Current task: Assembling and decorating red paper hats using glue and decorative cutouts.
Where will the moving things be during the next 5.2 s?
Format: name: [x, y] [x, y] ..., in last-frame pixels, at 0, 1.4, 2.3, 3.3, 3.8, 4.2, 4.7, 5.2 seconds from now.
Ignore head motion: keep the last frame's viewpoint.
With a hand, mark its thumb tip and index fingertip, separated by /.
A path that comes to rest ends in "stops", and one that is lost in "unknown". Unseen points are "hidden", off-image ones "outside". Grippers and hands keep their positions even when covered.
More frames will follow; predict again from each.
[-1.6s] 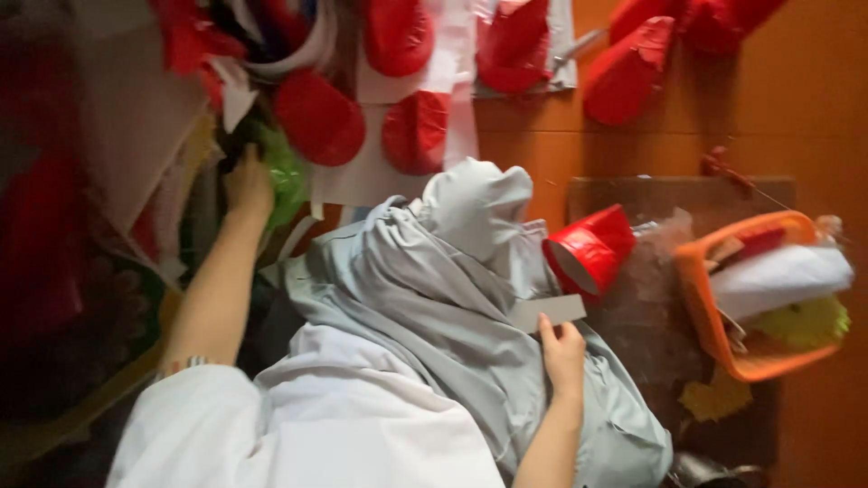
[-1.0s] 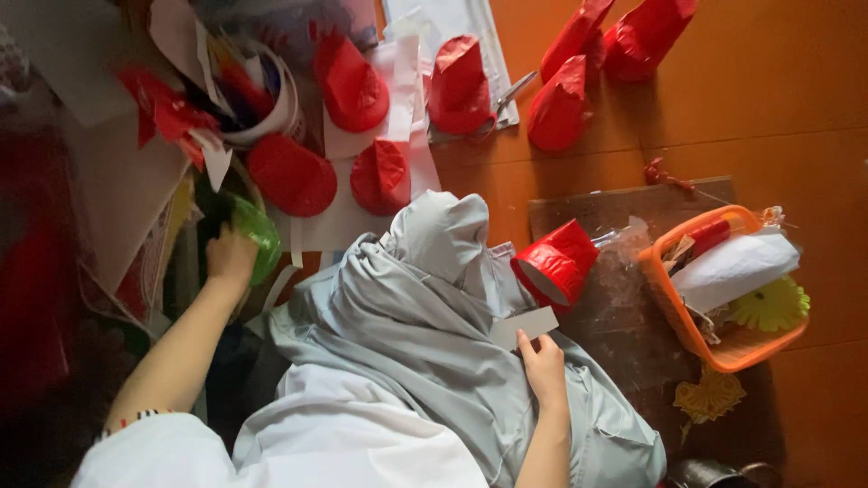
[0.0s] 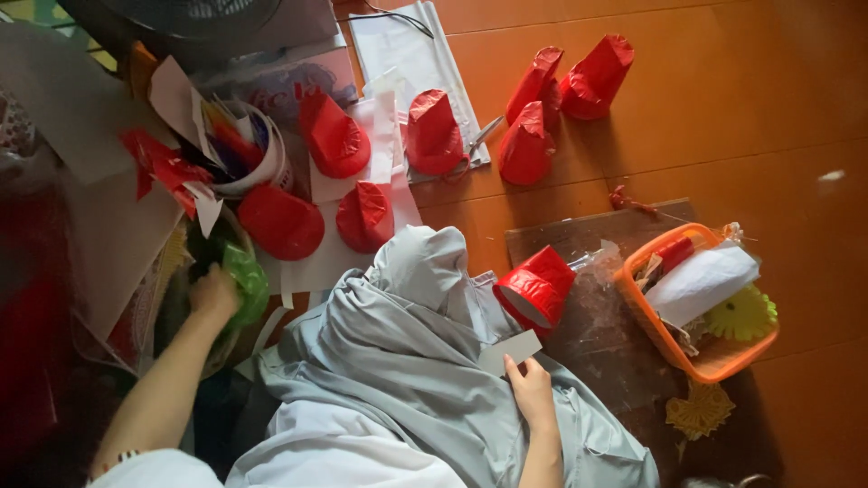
yellow and red strip cutout: [510, 352] hidden hidden hidden hidden hidden [601, 318] [603, 312]
stack of yellow and red strip cutouts: hidden [582, 350] [630, 330] [642, 333] [652, 331] [657, 337] [636, 314] [636, 314]
left hand: [236, 289]/[226, 276] [534, 377]/[551, 381] [548, 253]/[555, 256] [560, 267]/[571, 265] [562, 269]/[571, 267] [566, 276]/[576, 275] [586, 290]/[603, 278] [587, 282]/[599, 265]
right hand: [507, 358]/[511, 363] [589, 373]/[571, 334] [639, 329]/[650, 316] [656, 351]/[661, 334] [649, 342]/[675, 334] [653, 347]/[674, 343] [578, 315]/[581, 311] [579, 308]/[587, 300]

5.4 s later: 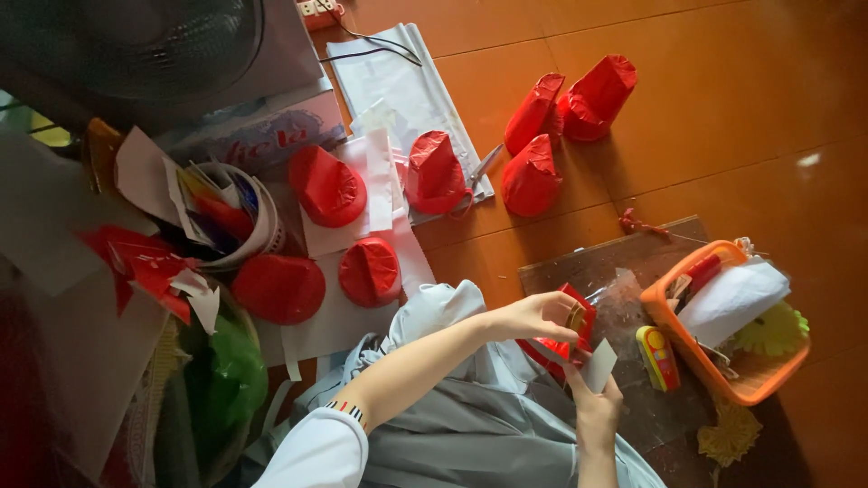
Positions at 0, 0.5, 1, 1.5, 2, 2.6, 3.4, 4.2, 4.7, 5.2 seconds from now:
yellow and red strip cutout: [598, 366] [630, 358] [632, 346] [583, 322] [503, 300] [576, 304] [584, 298] [581, 296] [581, 296] [561, 291]
yellow and red strip cutout: [578, 324] [515, 307] [534, 294] [546, 274] [554, 282] [552, 264] [580, 269] [579, 269] [577, 270] [556, 266]
left hand: [572, 336]/[582, 313] [530, 300]/[536, 303] [527, 282]/[532, 285] [528, 270]/[533, 272] [515, 275]/[524, 283] [543, 289]/[547, 283] [569, 302]/[573, 294] [568, 303]/[573, 295] [563, 300]/[569, 291] [545, 294]/[547, 287]
right hand: [570, 363]/[576, 352] [622, 374]/[636, 373] [627, 338]/[617, 336] [585, 318]/[593, 308] [490, 314]/[516, 288] [584, 312]/[587, 315] outside outside outside outside

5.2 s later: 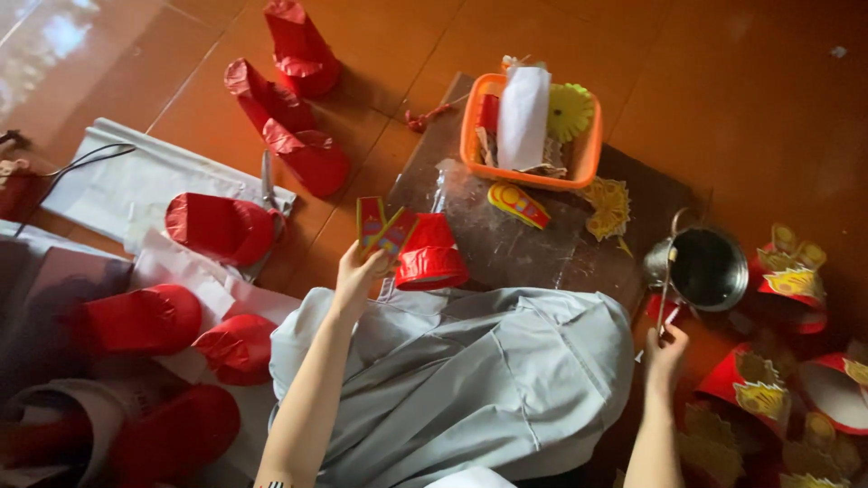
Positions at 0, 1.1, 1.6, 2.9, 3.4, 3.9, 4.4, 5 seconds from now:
red paper hat: [429, 253] [429, 253] [429, 253] [429, 253] [429, 253] [414, 249] [425, 268] [434, 283]
yellow and red strip cutout: [393, 236] [383, 231] [374, 234] [380, 234] [364, 236] [366, 233] [380, 218] [442, 200]
yellow and red strip cutout: [370, 222] [354, 219] [347, 215] [367, 220] [355, 223] [367, 249] [380, 234] [408, 211]
thin glue brush: [666, 289] [512, 273] [482, 274] [657, 185] [692, 263] [688, 284] stops
left hand: [383, 250]/[384, 242] [368, 246]/[373, 233] [357, 245]/[364, 231] [363, 253]/[368, 233] [357, 247]/[351, 237] [358, 248]/[359, 239] [373, 233]/[367, 221] [409, 217]/[410, 207]
right hand: [652, 325]/[657, 324] [523, 279]/[516, 271] [481, 279]/[479, 268] [659, 254]/[659, 238] [669, 273]/[675, 263] [392, 304]/[391, 282] [402, 324]/[400, 303] [450, 208]/[455, 214]

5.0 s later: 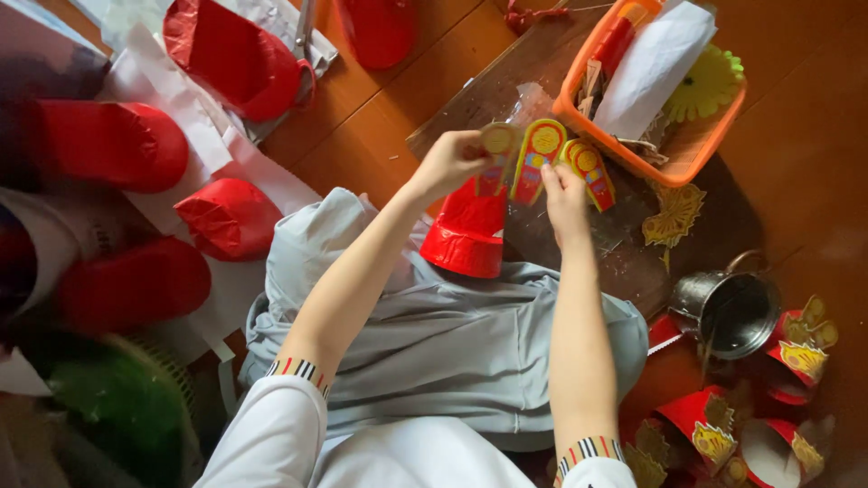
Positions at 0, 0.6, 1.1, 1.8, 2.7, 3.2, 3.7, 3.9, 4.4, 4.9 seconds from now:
yellow and red strip cutout: [536, 160] [516, 183] [509, 190] [510, 191] [510, 194] [500, 184] stops
yellow and red strip cutout: [495, 157] [477, 177] [478, 185] [481, 185] [481, 185] [482, 174] [478, 171] [478, 171] [467, 165] [467, 165]
large yellow fan cutout: [674, 214] [674, 214] [674, 214] [674, 214] [674, 214] [674, 214] [674, 214] [689, 212] [676, 195] [495, 164]
left hand: [493, 165]/[499, 153] [475, 175]/[462, 176] [476, 184]/[462, 181] [477, 186]/[462, 182] [479, 188]/[464, 183] [483, 205]/[489, 197] [482, 202]/[485, 196] [485, 202]/[485, 192] [547, 188]/[551, 188] [502, 174]/[507, 170]
right hand: [539, 171]/[540, 180] [520, 187]/[521, 187] [514, 194]/[514, 195] [513, 196]/[510, 195] [515, 198]/[512, 196] [564, 204]/[564, 203] [645, 235]/[677, 221] [651, 237]/[657, 234] [600, 211]/[608, 218] [567, 181]/[547, 171]

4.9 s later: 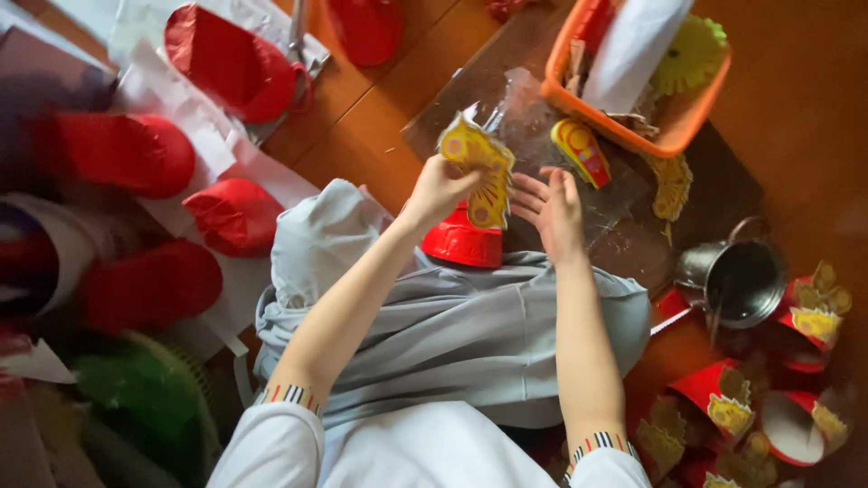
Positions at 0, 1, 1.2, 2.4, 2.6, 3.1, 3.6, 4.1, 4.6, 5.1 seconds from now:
large yellow fan cutout: [477, 163] [475, 171] [466, 174] [464, 205] [467, 213] [469, 213] [456, 218] [447, 221] stops
small yellow fan cutout: hidden [624, 225] [624, 225] [624, 225] [624, 225] [624, 225] [614, 250] [606, 253] [599, 254] [596, 249]
left hand: [486, 172]/[491, 167] [477, 172]/[477, 162] [440, 164]/[441, 164] [436, 194]/[421, 188] [462, 195]/[450, 199] [492, 221]/[472, 217] [482, 214]/[467, 212] [482, 224]/[468, 212] [480, 221]/[469, 209] [478, 203]/[465, 194]
right hand: [552, 176]/[533, 166] [513, 199]/[508, 179] [498, 195]/[497, 192] [494, 220]/[505, 199] [544, 220]/[548, 210] [600, 263]/[628, 238] [606, 260]/[623, 242] [609, 249]/[624, 244] [606, 247]/[619, 231] [616, 228]/[630, 211]

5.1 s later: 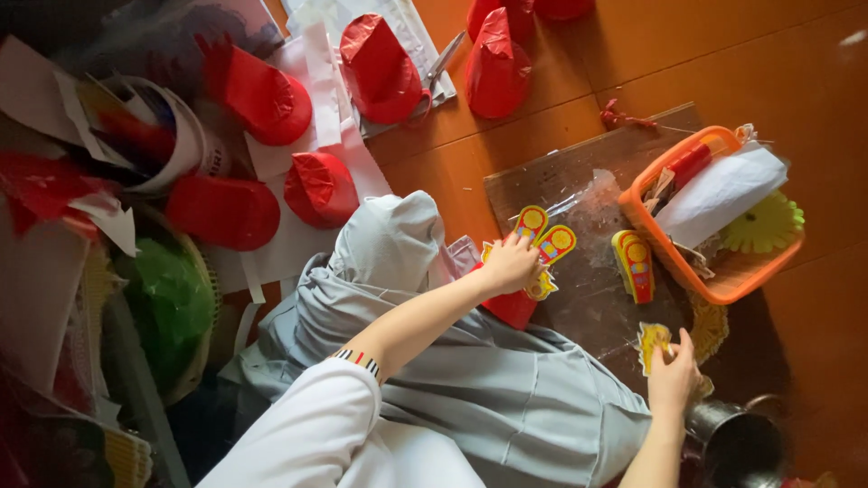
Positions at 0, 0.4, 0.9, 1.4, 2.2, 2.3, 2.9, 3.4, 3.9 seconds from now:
red paper hat: [510, 298] [510, 298] [510, 298] [508, 270] [584, 246] [598, 250] [621, 273] [621, 277] [623, 295]
yellow and red strip cutout: [552, 245] [552, 245] [552, 245] [552, 245] [651, 204] hidden hidden hidden [693, 254]
yellow and red strip cutout: [529, 225] [529, 225] [529, 225] [529, 225] [614, 183] hidden hidden hidden [662, 218]
large yellow fan cutout: [525, 272] [519, 248] [519, 248] [519, 248] [629, 218] [649, 223] [693, 262] [696, 266] [697, 299]
small yellow fan cutout: [665, 354] [593, 301] [541, 257] [513, 259] [620, 253] [643, 258] [695, 296] [698, 303] [699, 354]
left hand: [542, 269]/[532, 256] [589, 284]/[591, 287] [530, 246]/[535, 232] [499, 291]/[507, 294] [536, 248]/[550, 253] [547, 247]/[562, 251] [566, 257]/[582, 259] [572, 263]/[588, 269] [568, 288]/[584, 283]
right hand: [658, 345]/[675, 335] [618, 303]/[626, 294] [557, 285]/[553, 290] [512, 301]/[522, 286] [608, 303]/[600, 277] [620, 306]/[612, 280] [627, 329]/[628, 300] [634, 332]/[629, 303] [630, 351]/[626, 319]

